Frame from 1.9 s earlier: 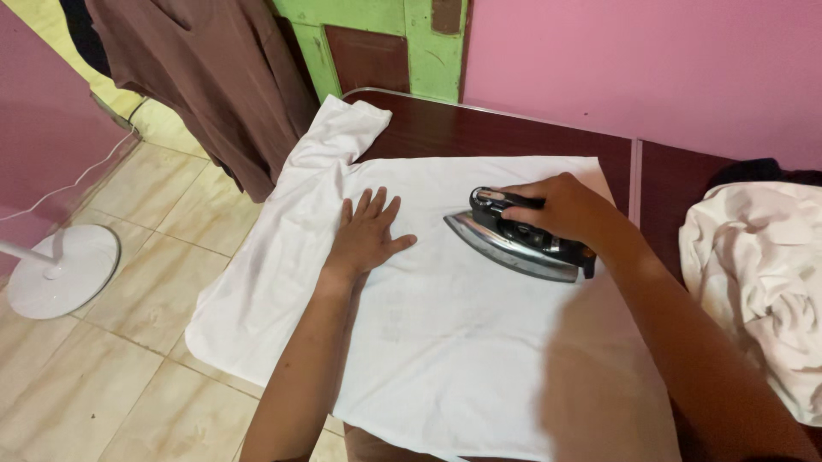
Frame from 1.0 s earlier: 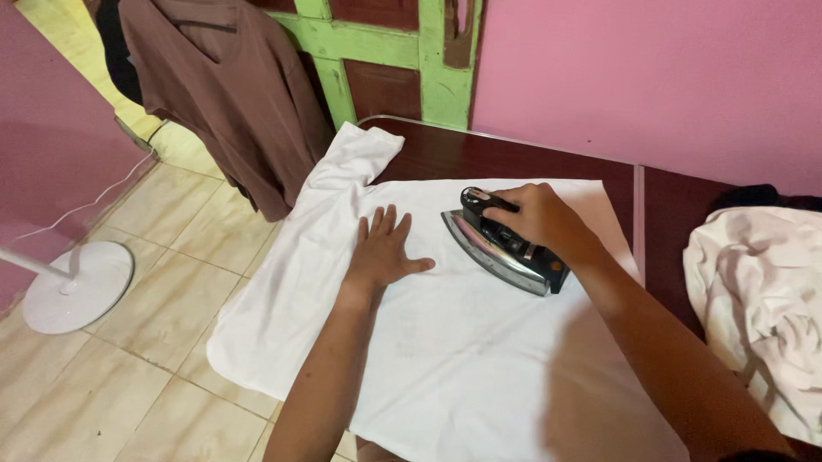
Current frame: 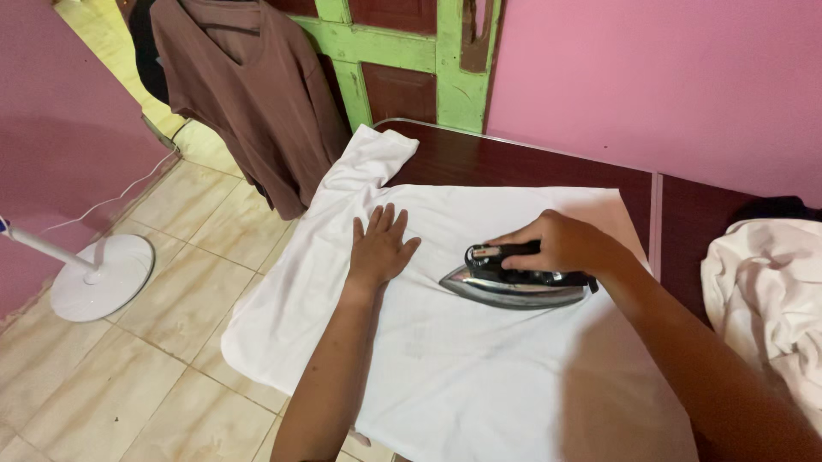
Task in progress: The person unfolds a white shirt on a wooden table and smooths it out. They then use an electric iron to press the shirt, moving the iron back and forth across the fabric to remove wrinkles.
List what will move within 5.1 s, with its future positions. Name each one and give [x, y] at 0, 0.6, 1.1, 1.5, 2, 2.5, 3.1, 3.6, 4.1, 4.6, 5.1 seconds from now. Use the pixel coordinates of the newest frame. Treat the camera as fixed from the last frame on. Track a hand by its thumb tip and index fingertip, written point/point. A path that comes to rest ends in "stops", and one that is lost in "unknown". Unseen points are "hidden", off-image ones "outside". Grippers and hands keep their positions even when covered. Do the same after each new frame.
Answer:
black and chrome electric iron: [518, 280] [520, 244] [582, 247] [731, 209] outside outside [687, 231] [530, 281] [530, 264] [531, 299] [534, 272]
white T-shirt: [460, 325] [460, 325] [460, 325] [469, 327] [483, 324] [494, 324] [523, 325] [503, 320] stops
left hand: [418, 241]/[401, 211] [421, 245]/[399, 212] [419, 244]/[399, 212] [514, 254]/[495, 220] [671, 271]/[649, 229] [712, 243]/[706, 221] [485, 230]/[482, 220] [416, 245]/[404, 212] [409, 239]/[411, 219] [434, 255]/[431, 226] [379, 214]/[372, 205]
right hand: [506, 269]/[487, 245] [508, 217]/[507, 199] [574, 212]/[579, 195] [794, 191]/[792, 181] outside outside [727, 218]/[734, 184] [518, 264]/[509, 239] [516, 239]/[519, 225] [520, 289]/[509, 259] [519, 248]/[525, 232]

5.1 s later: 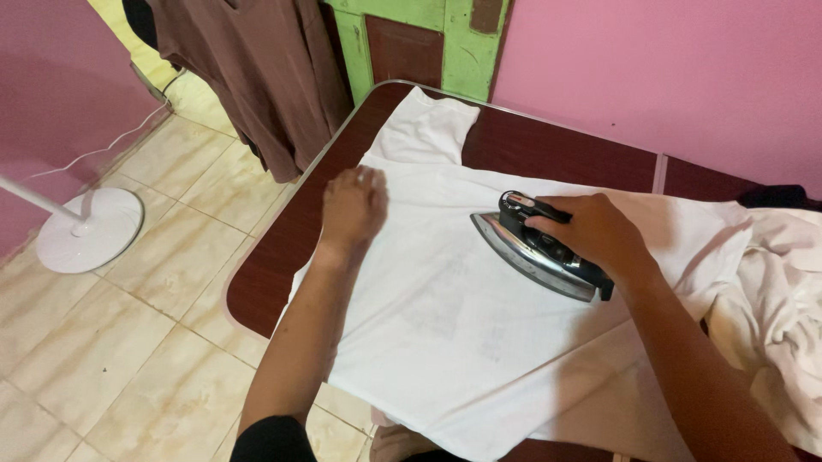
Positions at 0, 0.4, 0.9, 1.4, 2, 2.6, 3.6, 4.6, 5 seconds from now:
black and chrome electric iron: [542, 249] [534, 248] [536, 249] [537, 253] [537, 252] [546, 240] [552, 239] [555, 231] [561, 219]
left hand: [381, 180]/[373, 170] [350, 202]/[349, 188] [364, 219]/[362, 198] [343, 205]/[355, 189] [344, 213]/[339, 210] [456, 314]/[458, 262] [459, 215]/[442, 170] [461, 228]/[435, 168] [443, 206]/[418, 166]
right hand: [529, 223]/[535, 207] [525, 222]/[532, 204] [525, 221]/[529, 208] [525, 226]/[529, 211] [525, 227]/[530, 211] [534, 210]/[540, 198] [543, 213]/[549, 196] [543, 204]/[553, 191] [549, 187]/[564, 189]

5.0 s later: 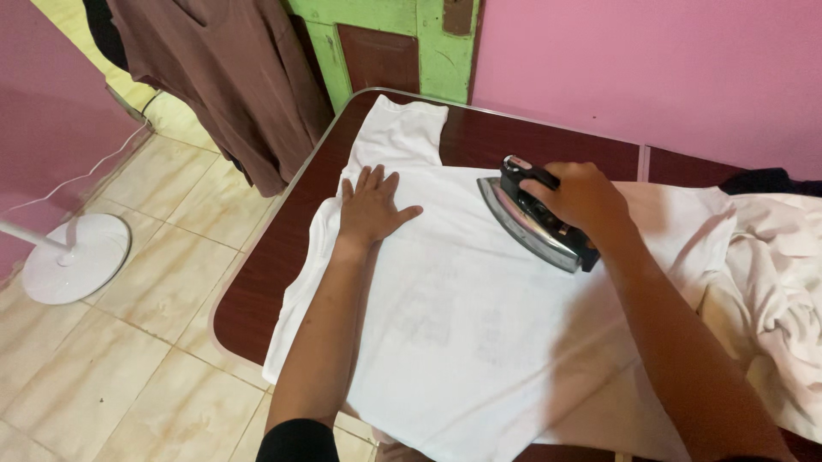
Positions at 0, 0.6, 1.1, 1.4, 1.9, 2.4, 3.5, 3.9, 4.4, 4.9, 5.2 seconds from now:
black and chrome electric iron: [537, 218] [522, 251] [516, 204] [502, 234] [501, 202] [489, 242] [479, 262] [479, 251] [486, 206] [468, 259] [465, 229]
left hand: [421, 213]/[393, 175] [412, 207]/[393, 175] [404, 204]/[410, 185] [402, 201]/[405, 176] [414, 213]/[402, 178] [398, 204]/[387, 174] [395, 207]/[385, 177] [394, 205]/[384, 176] [391, 201]/[386, 179] stops
right hand: [522, 187]/[537, 188] [507, 235]/[514, 223] [501, 166]/[520, 169] [486, 212]/[497, 202] [485, 168]/[508, 172] [476, 224]/[482, 214] [467, 250]/[446, 228] [464, 235]/[452, 212] [473, 172]/[481, 148] [459, 245]/[440, 223] [453, 206]/[449, 182]

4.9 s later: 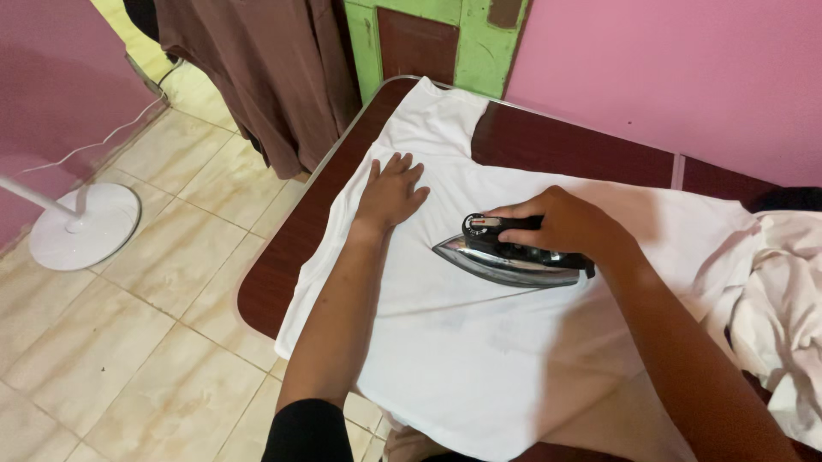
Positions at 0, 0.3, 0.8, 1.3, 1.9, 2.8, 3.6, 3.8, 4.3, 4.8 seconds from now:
black and chrome electric iron: [511, 255] [507, 224] [508, 204] [504, 253] [513, 199] [482, 195] [473, 243] [470, 222] [474, 198] [467, 237]
left hand: [425, 193]/[419, 168] [423, 190]/[419, 166] [426, 198]/[416, 166] [416, 191]/[411, 165] [411, 188]/[410, 167] [395, 187]/[394, 166] [389, 182]/[392, 163] [384, 177]/[393, 163] [391, 179]/[393, 180] [384, 181]/[393, 165]
right hand: [503, 240]/[484, 216] [497, 201]/[494, 176] [496, 172]/[501, 147] [490, 240]/[475, 214] [502, 167]/[512, 143] [471, 161]/[479, 138] [462, 229]/[448, 204] [456, 201]/[449, 177] [462, 165]/[465, 141] [455, 224]/[441, 201]

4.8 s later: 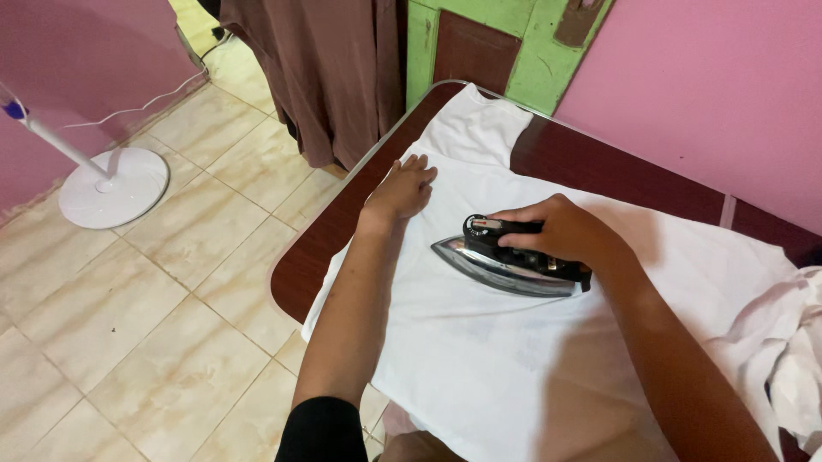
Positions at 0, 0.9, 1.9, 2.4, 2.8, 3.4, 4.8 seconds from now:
black and chrome electric iron: [510, 259] [511, 244] [514, 210] [508, 260] [503, 219] [502, 232] [486, 246]
left hand: [424, 188]/[434, 172] [427, 185]/[438, 168] [429, 188]/[434, 170] [416, 182]/[430, 172] [417, 178]/[430, 170] [407, 174]/[422, 170] [399, 176]/[416, 169]
right hand: [500, 244]/[487, 218] [501, 223]/[492, 198] [503, 173]/[516, 156] [495, 244]/[483, 216] [490, 186]/[493, 167] [488, 208]/[483, 184] [475, 230]/[462, 204]

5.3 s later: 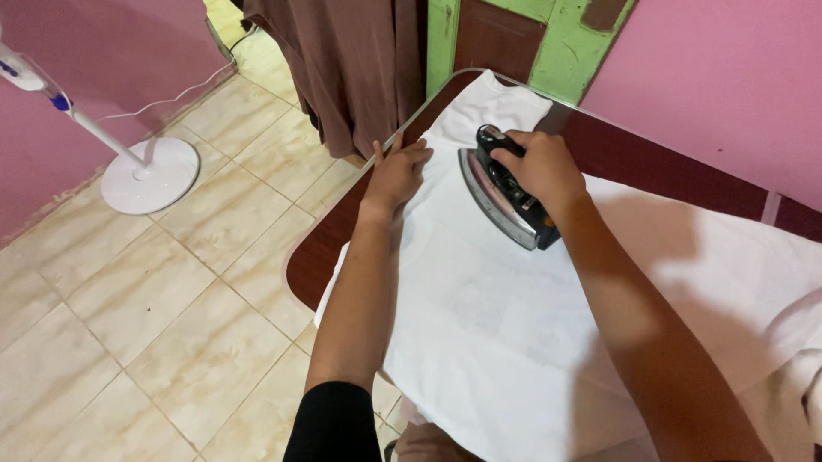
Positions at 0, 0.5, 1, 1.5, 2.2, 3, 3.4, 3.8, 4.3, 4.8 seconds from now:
black and chrome electric iron: [507, 190] [510, 200] [484, 217] [474, 186] [467, 191] [463, 195] [459, 174] [465, 180] [488, 186] [542, 182]
left hand: [421, 161]/[433, 153] [429, 201]/[424, 169] [423, 229]/[395, 166] [422, 233]/[386, 164] [419, 238]/[384, 163] [401, 196]/[387, 163] [406, 201]/[387, 164] [411, 203]/[389, 164] [412, 208]/[391, 166] [405, 199]/[387, 161]
right hand: [494, 155]/[498, 140] [495, 171]/[495, 148] [467, 190]/[464, 168] [457, 157]/[459, 134] [449, 165]/[448, 145] [448, 172]/[450, 147] [443, 141]/[451, 122] [450, 153]/[451, 135] [474, 160]/[480, 138] [544, 147]/[542, 128]

